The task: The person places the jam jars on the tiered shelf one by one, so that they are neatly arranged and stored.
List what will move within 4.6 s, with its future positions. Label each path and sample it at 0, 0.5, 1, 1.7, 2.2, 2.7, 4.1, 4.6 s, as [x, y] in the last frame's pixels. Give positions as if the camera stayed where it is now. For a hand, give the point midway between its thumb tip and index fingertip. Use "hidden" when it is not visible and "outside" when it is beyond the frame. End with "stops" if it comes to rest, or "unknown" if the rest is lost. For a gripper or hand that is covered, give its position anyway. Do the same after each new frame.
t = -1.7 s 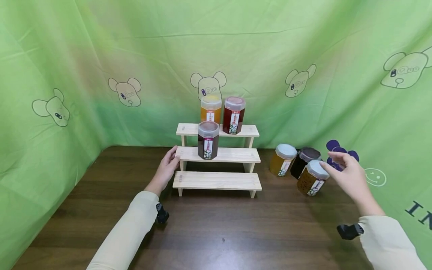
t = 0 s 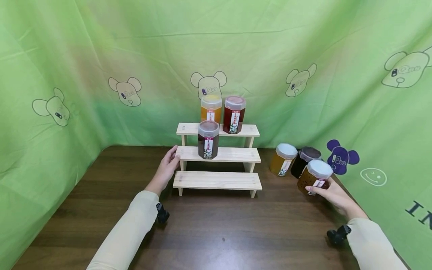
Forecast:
amber seeded jam jar with pale lid: [315, 178] [315, 178] [317, 179] [318, 164] [304, 157] [281, 152] [239, 143] [238, 142]
right hand: [322, 181] [322, 180] [325, 180] [326, 167] [312, 158] [289, 153] [248, 146] [248, 146]

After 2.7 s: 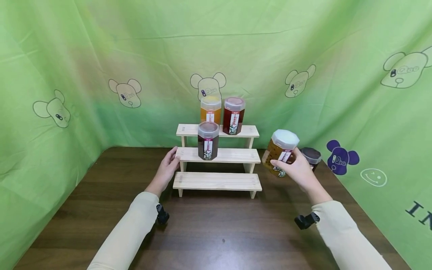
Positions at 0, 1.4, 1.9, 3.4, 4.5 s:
amber seeded jam jar with pale lid: [280, 153] [238, 144] stops
right hand: [289, 153] [247, 146] [248, 147] [248, 146] [280, 147]

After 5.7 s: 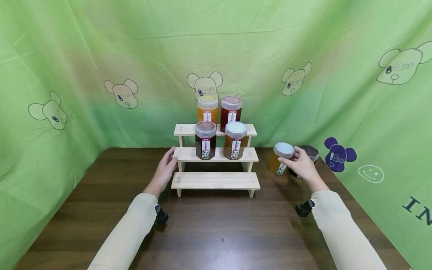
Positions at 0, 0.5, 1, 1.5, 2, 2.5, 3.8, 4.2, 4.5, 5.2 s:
golden yellow jam jar with pale lid: [281, 159] [281, 158] [281, 158] [278, 160] [278, 161] [281, 162] [277, 157] [265, 159] [251, 161] [219, 166]
right hand: [299, 151] [290, 162] [289, 164] [287, 165] [288, 165] [290, 166] [285, 160] [273, 162] [258, 164] [227, 170]

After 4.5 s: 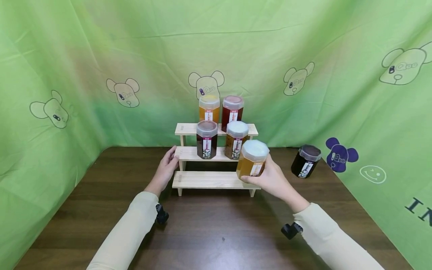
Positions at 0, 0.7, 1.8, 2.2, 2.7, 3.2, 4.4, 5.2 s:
golden yellow jam jar with pale lid: [252, 160] [220, 166] [207, 167] stops
right hand: [259, 164] [228, 170] [217, 172] [217, 171] [217, 171] [217, 172] [251, 166] [305, 146]

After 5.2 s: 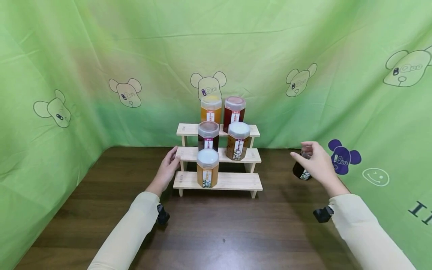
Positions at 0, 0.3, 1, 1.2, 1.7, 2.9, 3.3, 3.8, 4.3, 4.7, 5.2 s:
black jam jar with dark lid: [306, 164] [306, 164] [306, 164] [308, 163] [308, 163] [309, 165] [310, 165] [308, 160] [299, 159] [285, 163] [265, 167]
right hand: [307, 148] [319, 146] unknown

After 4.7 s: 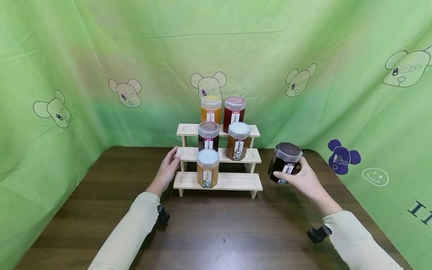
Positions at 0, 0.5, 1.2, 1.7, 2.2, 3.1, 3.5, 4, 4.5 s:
black jam jar with dark lid: [285, 163] [265, 167] [245, 170] [240, 171] stops
right hand: [294, 163] [274, 166] [255, 170] [250, 171] [250, 171] [249, 170] [249, 170] [250, 172] [256, 173]

